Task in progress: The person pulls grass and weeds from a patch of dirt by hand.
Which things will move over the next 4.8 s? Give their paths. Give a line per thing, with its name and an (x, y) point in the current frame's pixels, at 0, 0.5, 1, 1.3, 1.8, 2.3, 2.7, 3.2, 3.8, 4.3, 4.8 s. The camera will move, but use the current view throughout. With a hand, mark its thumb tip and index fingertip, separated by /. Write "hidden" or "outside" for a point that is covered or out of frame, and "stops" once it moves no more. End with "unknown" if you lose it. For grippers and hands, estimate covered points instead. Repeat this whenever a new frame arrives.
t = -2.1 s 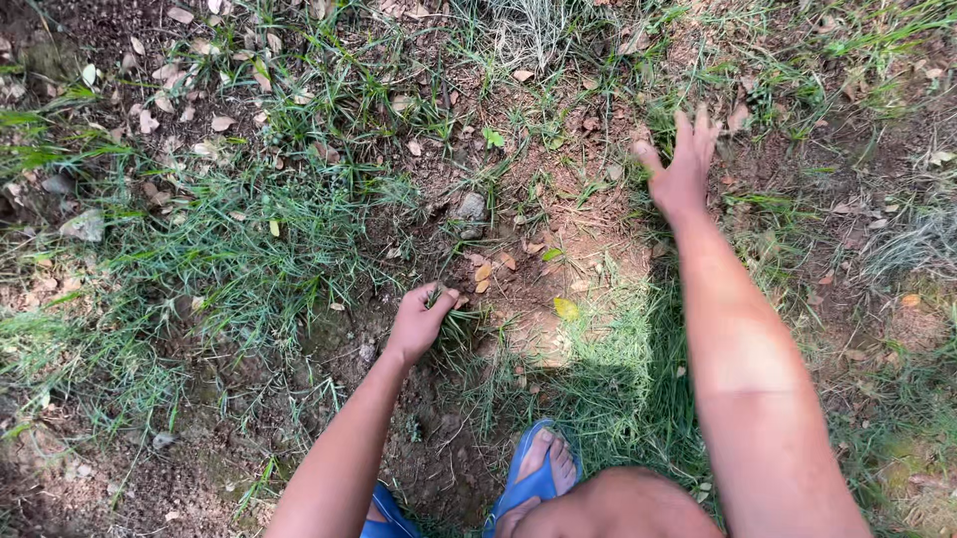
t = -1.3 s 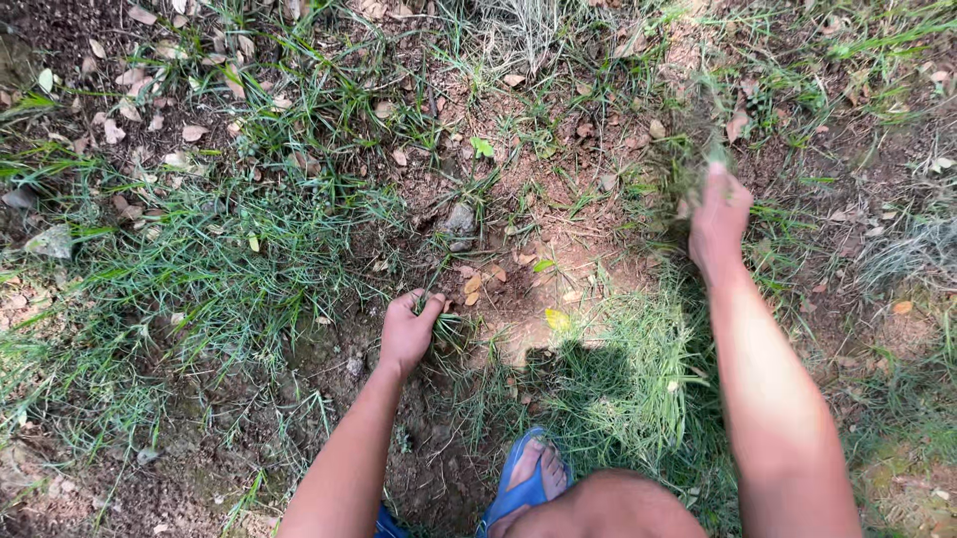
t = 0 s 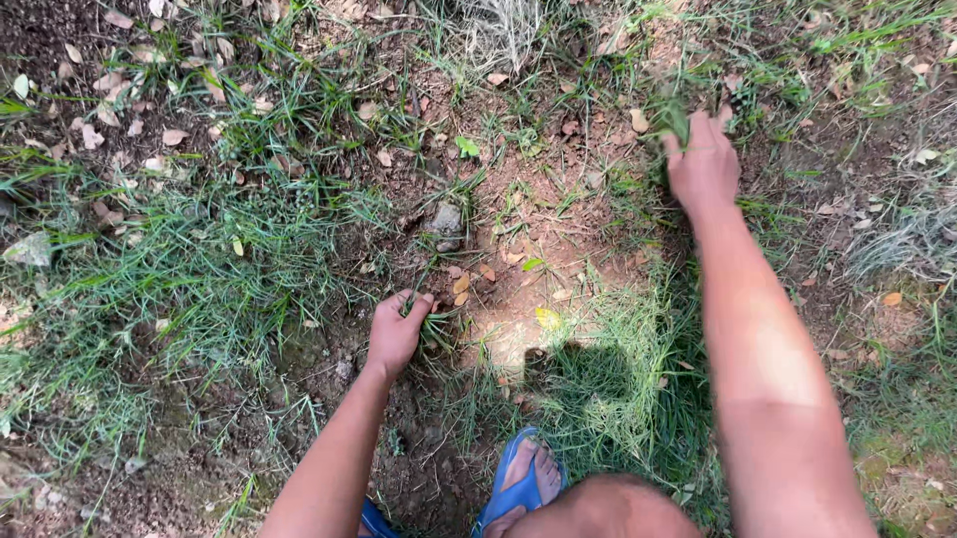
tuft of grass and weeds: (677, 123) (680, 132) (706, 158) (655, 159) (721, 182) (655, 164) (678, 163) (614, 180) (708, 173) (608, 163) (636, 160)
right hand: (663, 140)/(685, 134) (681, 135)/(676, 154) (669, 157)/(687, 162) (649, 177)/(657, 187) (699, 176)/(682, 193) (650, 179)/(654, 186) (643, 156)/(656, 165) (604, 199)/(615, 200) (682, 167)/(692, 163) (602, 180)/(616, 173) (614, 167)/(615, 168)

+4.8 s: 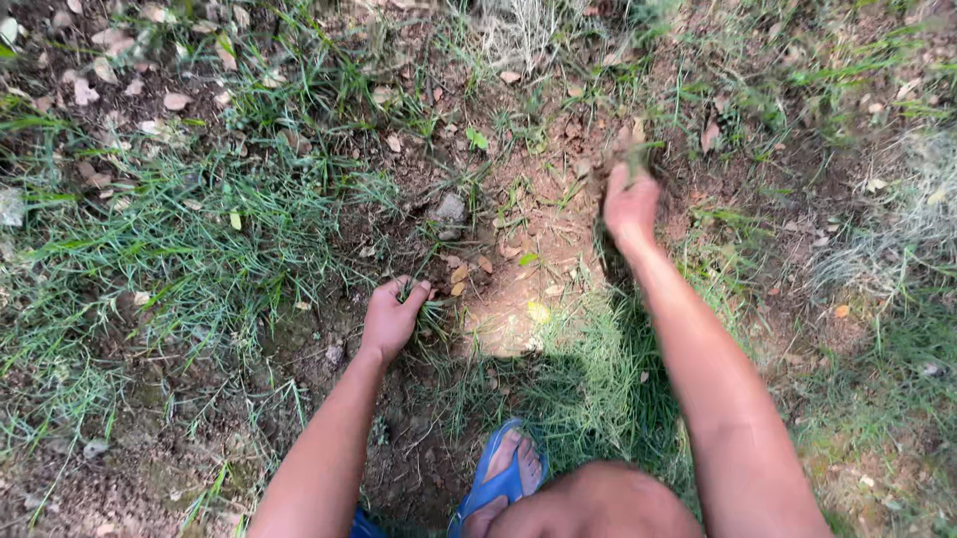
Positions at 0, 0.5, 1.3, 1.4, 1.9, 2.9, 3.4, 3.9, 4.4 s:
bunch of green grass blades: (413, 296) (412, 292) (492, 254) (476, 202) (456, 195) (404, 269) (398, 322) (263, 229) (252, 239)
tuft of grass and weeds: (632, 161) (640, 135) (658, 184) (655, 185) (643, 188) (555, 183) (513, 199) (490, 204) (373, 160)
left hand: (426, 285)/(427, 297) (422, 282)/(426, 295) (483, 244)/(504, 223) (472, 188)/(493, 163) (458, 182)/(440, 185) (416, 260)/(401, 240) (429, 322)/(421, 327) (272, 243)/(283, 219) (291, 247)/(287, 232)
right hand: (613, 166)/(611, 168) (618, 140)/(641, 143) (650, 187)/(644, 183) (649, 186)/(644, 182) (642, 186)/(635, 185) (553, 196)/(556, 199) (508, 213)/(521, 218) (463, 214)/(481, 229) (387, 187)/(379, 164)

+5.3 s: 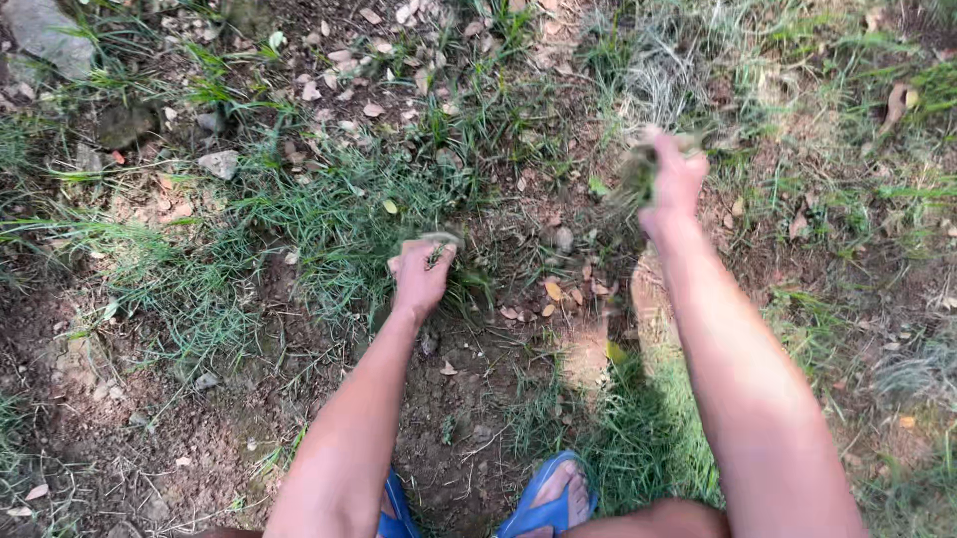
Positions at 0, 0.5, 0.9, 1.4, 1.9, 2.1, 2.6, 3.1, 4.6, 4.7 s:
bunch of green grass blades: (438, 257) (430, 256) (413, 251) (505, 252) (528, 265) (482, 255) (531, 240) (495, 203) (530, 125) (571, 83)
tuft of grass and weeds: (646, 164) (642, 190) (630, 193) (676, 181) (694, 240) (612, 254) (623, 236) (715, 221) (767, 215) (771, 209)
left hand: (454, 248)/(452, 264) (444, 250)/(445, 256) (442, 251)/(432, 253) (551, 281)/(523, 263) (536, 272)/(525, 286) (502, 247)/(489, 252) (519, 237)/(552, 220) (521, 200)/(517, 193) (557, 136)/(547, 141) (596, 114)/(584, 130)
right hand: (648, 130)/(657, 139) (612, 192)/(658, 189) (621, 209)/(617, 224) (655, 178)/(649, 193) (671, 239)/(677, 233) (596, 271)/(621, 258) (615, 246)/(619, 255) (691, 208)/(695, 214) (759, 190)/(745, 216) (748, 193)/(739, 213)

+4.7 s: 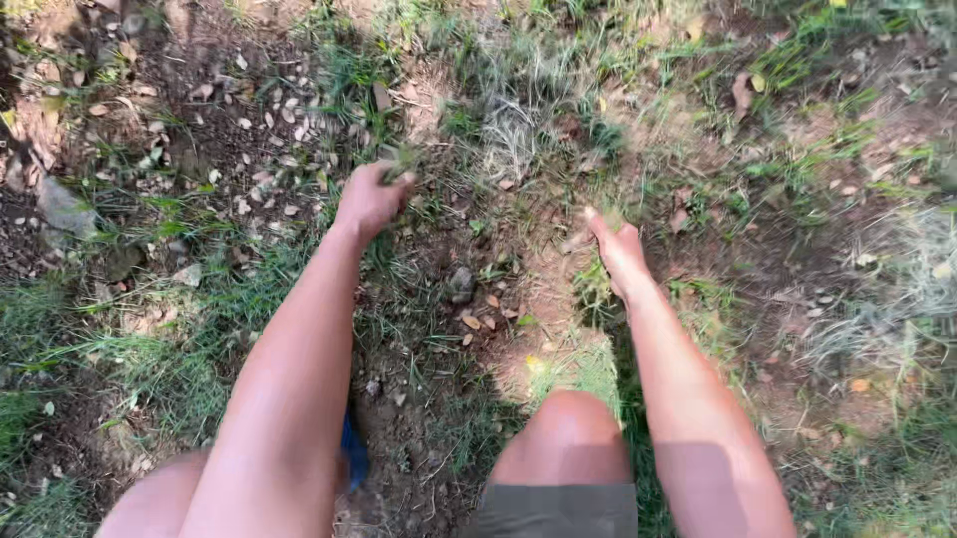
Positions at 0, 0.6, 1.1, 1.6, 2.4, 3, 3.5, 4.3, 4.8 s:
bunch of green grass blades: (395, 170) (438, 149) (451, 164) (452, 209) (456, 211) (430, 186) (455, 225) (406, 171) (427, 209)
tuft of grass and weeds: (612, 220) (543, 207) (523, 202) (526, 214) (502, 221) (509, 214) (506, 222) (550, 200) (578, 196)
left hand: (423, 186)/(419, 199) (431, 162)/(448, 156) (438, 176)/(439, 168) (432, 204)/(446, 203) (439, 218)/(433, 219) (426, 198)/(419, 196) (442, 231)/(446, 224) (417, 184)/(418, 192) (426, 232)/(428, 194)
right hand: (580, 213)/(595, 227) (524, 213)/(545, 211) (524, 211)/(533, 216) (525, 229)/(537, 229) (515, 233)/(500, 225) (515, 235)/(521, 229) (498, 227)/(502, 241) (553, 207)/(556, 199) (564, 199)/(564, 211)

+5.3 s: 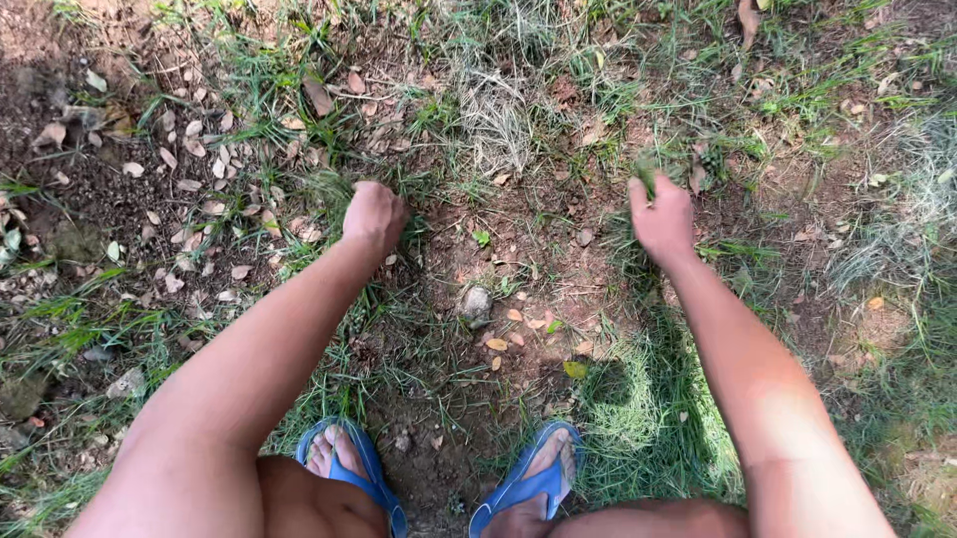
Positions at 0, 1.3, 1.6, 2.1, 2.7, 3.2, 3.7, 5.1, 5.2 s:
bunch of green grass blades: (347, 194) (402, 223) (426, 241) (331, 191) (416, 276) (407, 248) (415, 261) (389, 217) (372, 209)
tuft of grass and weeds: (646, 175) (672, 158) (657, 168) (568, 179) (608, 147) (573, 163) (606, 139) (500, 214) (475, 198)
left hand: (385, 221)/(375, 223) (427, 246)/(379, 246) (410, 254)/(398, 255) (352, 172)/(354, 192) (397, 281)/(399, 281) (401, 250)/(406, 237) (394, 274)/(419, 268) (403, 225)/(396, 231) (386, 226)/(378, 220)
right hand: (625, 185)/(625, 195) (643, 159)/(683, 161) (635, 183)/(636, 173) (578, 185)/(564, 176) (598, 149)/(598, 142) (580, 180)/(583, 164) (594, 148)/(590, 156) (507, 230)/(506, 209) (491, 231)/(459, 221)

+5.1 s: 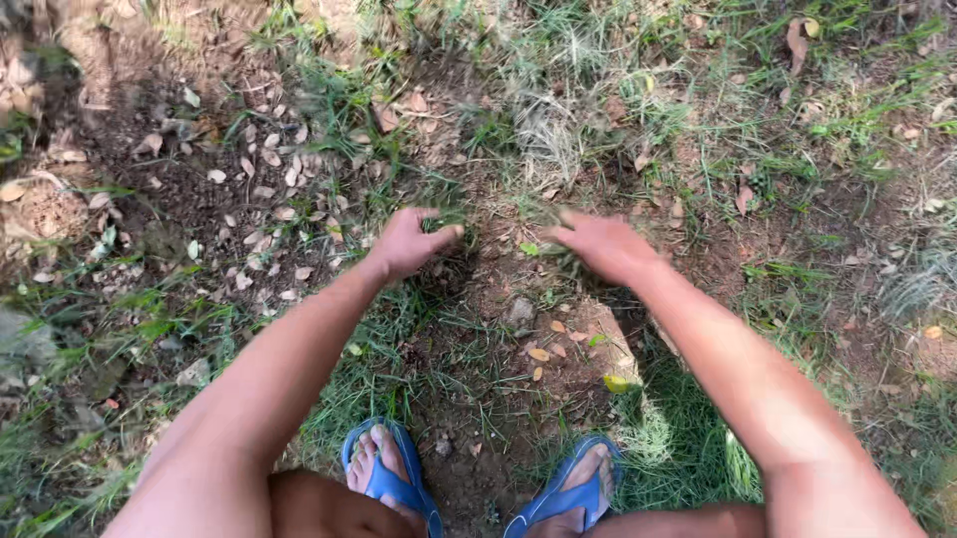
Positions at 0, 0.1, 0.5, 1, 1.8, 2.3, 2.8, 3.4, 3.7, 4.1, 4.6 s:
bunch of green grass blades: (444, 224) (429, 216) (373, 206) (420, 247) (436, 211) (343, 171) (426, 194) (376, 219) (445, 298) (438, 302) (407, 258)
tuft of grass and weeds: (550, 224) (527, 208) (521, 206) (551, 215) (586, 247) (511, 222) (544, 192) (565, 186) (562, 215) (620, 235) (612, 233)
left hand: (458, 232)/(450, 237) (441, 232)/(433, 227) (380, 220)/(381, 190) (411, 260)/(419, 253) (438, 244)/(416, 232) (358, 180)/(360, 158) (427, 199)/(430, 201) (398, 231)/(359, 249) (416, 331)/(445, 297) (433, 309)/(424, 306) (455, 236)/(443, 239)
right hand: (557, 239)/(555, 220) (541, 240)/(510, 230) (532, 218)/(535, 219) (534, 230)/(541, 230) (606, 285)/(577, 266) (519, 240)/(505, 198) (543, 199)/(545, 194) (558, 209)/(574, 175) (558, 241)/(567, 203) (616, 257)/(622, 220) (606, 250)/(611, 218)

